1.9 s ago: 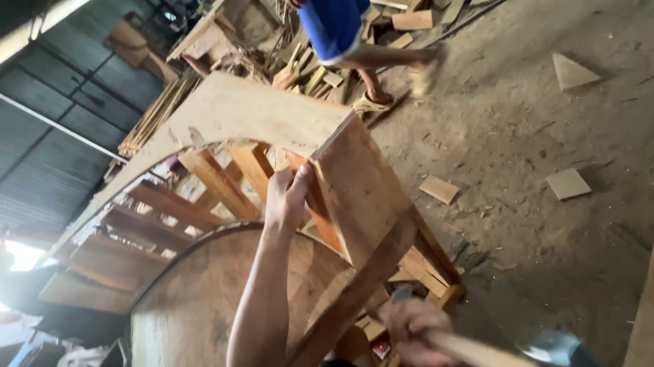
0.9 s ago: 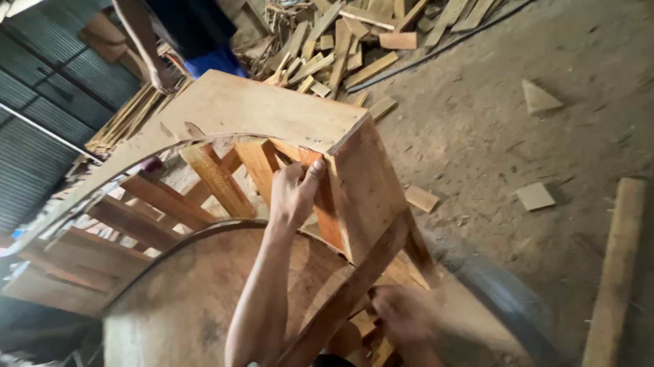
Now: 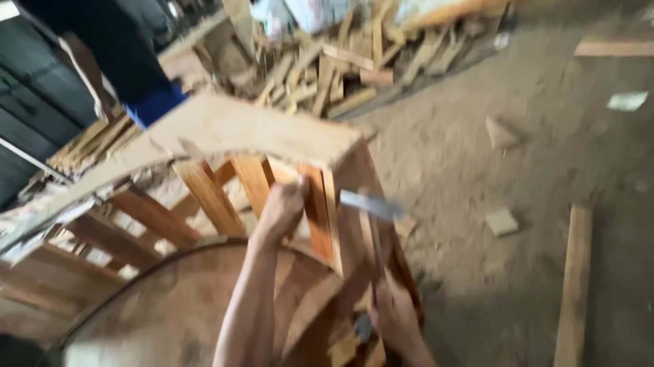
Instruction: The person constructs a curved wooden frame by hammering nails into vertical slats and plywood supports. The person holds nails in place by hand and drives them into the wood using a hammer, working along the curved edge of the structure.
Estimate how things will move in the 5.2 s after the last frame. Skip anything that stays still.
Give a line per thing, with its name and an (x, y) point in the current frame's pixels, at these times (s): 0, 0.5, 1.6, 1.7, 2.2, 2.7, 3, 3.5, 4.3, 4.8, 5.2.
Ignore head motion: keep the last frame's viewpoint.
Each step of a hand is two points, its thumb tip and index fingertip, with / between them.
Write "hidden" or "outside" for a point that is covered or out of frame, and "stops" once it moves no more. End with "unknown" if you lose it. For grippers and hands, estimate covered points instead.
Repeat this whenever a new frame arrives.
hammer with wooden handle: (372, 243) (494, 266) (409, 258) (513, 326) (380, 241) (396, 237) (437, 359) (493, 321) outside outside outside
left hand: (303, 175)/(303, 189) (308, 168)/(301, 192) (310, 169)/(306, 189) (310, 174)/(307, 195) (313, 173)/(308, 195) (309, 172)/(306, 192) (327, 176)/(311, 199) (309, 182)/(314, 187) (312, 181)/(310, 204) (312, 178)/(310, 205) (301, 216)/(315, 208)
right hand: (390, 272)/(377, 293) (466, 303)/(424, 304) (401, 292)/(380, 309) (444, 342)/(410, 326) (359, 294)/(364, 285) (405, 282)/(394, 299) (427, 331)/(425, 353) (472, 345)/(474, 361) outside outside outside

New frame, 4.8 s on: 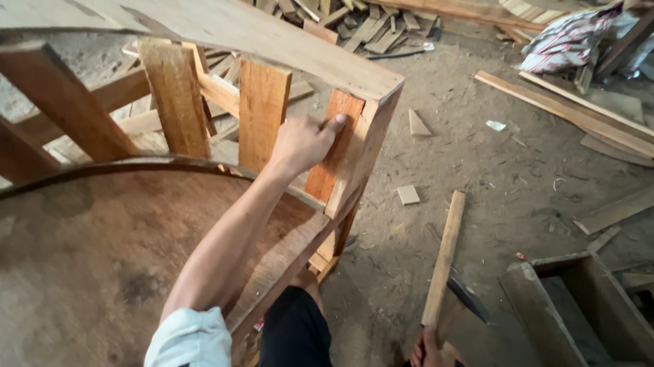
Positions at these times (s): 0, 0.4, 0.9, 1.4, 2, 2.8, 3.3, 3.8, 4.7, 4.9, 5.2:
hammer with wooden handle: (452, 316) (449, 345) (533, 331) outside (471, 332) (331, 363) (388, 311) (371, 282) (352, 257) (337, 241) (331, 226)
bunch of small dark nails: hidden (296, 173) outside (322, 251) (386, 280) hidden hidden hidden hidden hidden hidden
small steel nail: hidden hidden hidden hidden (363, 330) (328, 181) (330, 182) (327, 183) (323, 179) stops
left hand: (342, 117)/(320, 146) (304, 155)/(315, 150) outside (348, 273)/(358, 258) (413, 299)/(413, 302) (358, 177)/(369, 173) (361, 176)/(373, 172) (358, 175)/(367, 171) (356, 175)/(363, 171) (361, 174)/(369, 170) (355, 175)/(364, 171)
right hand: (428, 323)/(421, 343) (416, 319)/(414, 335) (494, 355)/outside outside (425, 306)/(417, 310) (305, 347)/(295, 351) (390, 318)/(366, 303) (376, 301)/(343, 275) (357, 272)/(340, 261) (343, 267)/(329, 259) (335, 261)/(313, 253)

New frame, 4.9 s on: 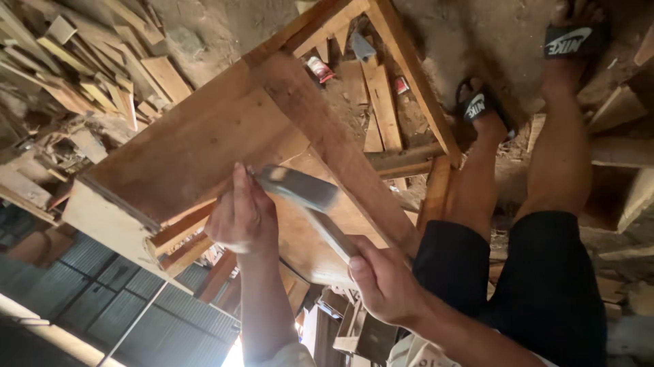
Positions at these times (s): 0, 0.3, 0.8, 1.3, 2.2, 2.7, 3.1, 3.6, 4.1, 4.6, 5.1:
hammer with wooden handle: (325, 224) (309, 210) (332, 213) (347, 222) (361, 187) (364, 184) (335, 198) (330, 197) (318, 202) (329, 189) (318, 187)
bunch of small dark nails: hidden hidden (199, 214) hidden hidden hidden hidden hidden hidden (211, 223) (218, 206)
left hand: (244, 163)/(238, 159) (245, 165)/(239, 160) (210, 202)/(207, 194) (242, 197)/(219, 187) (253, 166)/(243, 161) (250, 151)/(252, 149) (245, 165)/(258, 155) (251, 160)/(256, 153) (244, 167)/(248, 166) (231, 214)/(193, 202) (237, 184)/(195, 180)
right hand: (350, 252)/(341, 238) (342, 251)/(332, 244) (356, 249)/(343, 249) (357, 252)/(350, 252) (380, 217)/(376, 221) (387, 214)/(384, 226) (366, 227)/(352, 218) (358, 234)/(348, 235) (360, 233)/(352, 235) (362, 222)/(360, 234) (361, 216)/(354, 225)

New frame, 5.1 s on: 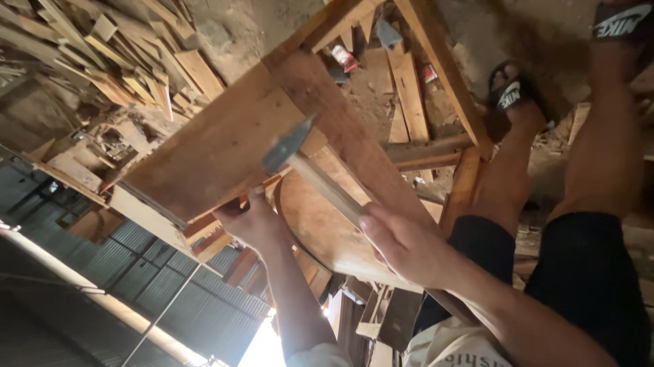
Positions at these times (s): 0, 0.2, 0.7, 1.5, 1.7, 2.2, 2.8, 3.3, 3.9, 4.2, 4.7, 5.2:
hammer with wooden handle: (332, 192) (361, 181) (372, 156) (337, 210) (361, 212) (370, 226) (373, 212) (337, 207) (330, 191) (328, 202) (330, 193) (356, 189)
bunch of small dark nails: (241, 206) (242, 206) (242, 238) hidden hidden hidden (229, 210) (228, 215) (228, 204) (229, 209) stops
left hand: (258, 185)/(221, 182) (258, 185)/(222, 183) (252, 208)/(238, 211) (268, 175)/(264, 166) (268, 170)/(264, 161) (241, 205)/(219, 194) (245, 191)/(223, 183) (246, 194)/(224, 188) (245, 188)/(225, 181) (245, 190)/(228, 184) (245, 192)/(225, 185) (243, 187)/(228, 181)
right hand: (373, 220)/(367, 228) (390, 222)/(371, 229) (409, 191)/(389, 205) (369, 247)/(362, 247) (372, 239)/(361, 240) (380, 259)/(366, 263) (378, 252)/(363, 254) (365, 247)/(361, 248) (358, 229)/(358, 240) (348, 237)/(355, 252) (359, 230)/(357, 238) (375, 220)/(369, 232)

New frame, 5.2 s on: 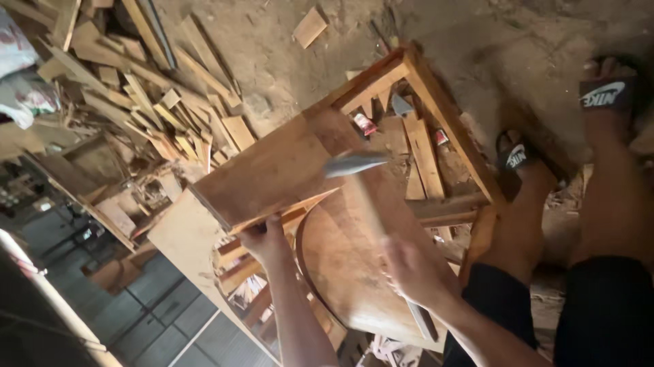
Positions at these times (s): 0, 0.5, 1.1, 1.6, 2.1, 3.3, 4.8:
hammer with wooden handle: (370, 211) (410, 208) (450, 215) (336, 219) (340, 216) (457, 208) (324, 202)
bunch of small dark nails: (260, 228) (256, 221) (261, 220) (261, 219) (266, 220) hidden (319, 266)
left hand: (272, 208)/(260, 202) (271, 209)/(256, 205) (275, 208)/(259, 203) (275, 211)/(261, 207) (279, 209)/(263, 206) (415, 234)/(422, 221) (323, 258)/(319, 256)
right hand: (386, 239)/(381, 251) (408, 241)/(393, 250) (416, 245)/(395, 256) (349, 247)/(351, 253) (347, 241)/(350, 249) (439, 248)/(444, 243) (343, 236)/(348, 231)

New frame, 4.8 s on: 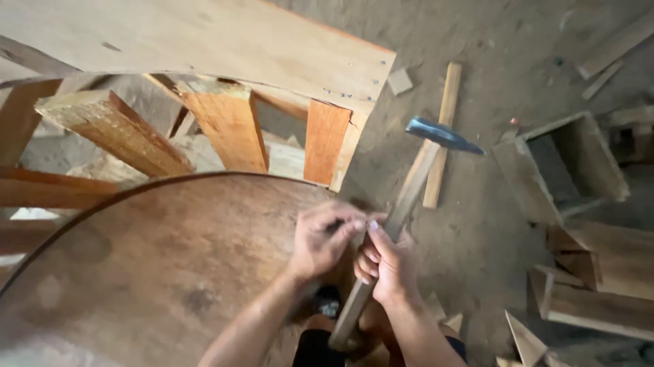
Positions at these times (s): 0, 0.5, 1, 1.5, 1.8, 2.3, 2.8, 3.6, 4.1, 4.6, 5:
hammer with wooden handle: (411, 189) (415, 213) (409, 239) (389, 210) (396, 191) (406, 199) (418, 214) (463, 305) (411, 179) (472, 284) (462, 291)
bunch of small dark nails: (333, 226) hidden hidden hidden hidden hidden (288, 129) hidden hidden hidden hidden
small steel nail: (370, 219) (350, 138) (349, 145) (347, 151) (346, 157) (342, 151) hidden hidden hidden hidden hidden
left hand: (360, 222)/(362, 217) (338, 142)/(350, 141) (340, 149)/(345, 145) (337, 159)/(343, 153) (339, 162)/(342, 158) (339, 160)/(341, 156) (296, 115)/(302, 109) (306, 114)/(325, 119) (316, 104)/(354, 112) (332, 95)/(360, 93) (328, 101)/(348, 112)
right hand: (376, 224)/(373, 225) (388, 237)/(387, 232) (402, 262)/(405, 240) (394, 238)/(405, 219) (400, 226)/(414, 220) (405, 230)/(422, 232) (413, 240)/(425, 238) (402, 270)/(412, 265) (406, 209)/(420, 215) (412, 251)/(426, 250) (428, 253)/(438, 246)

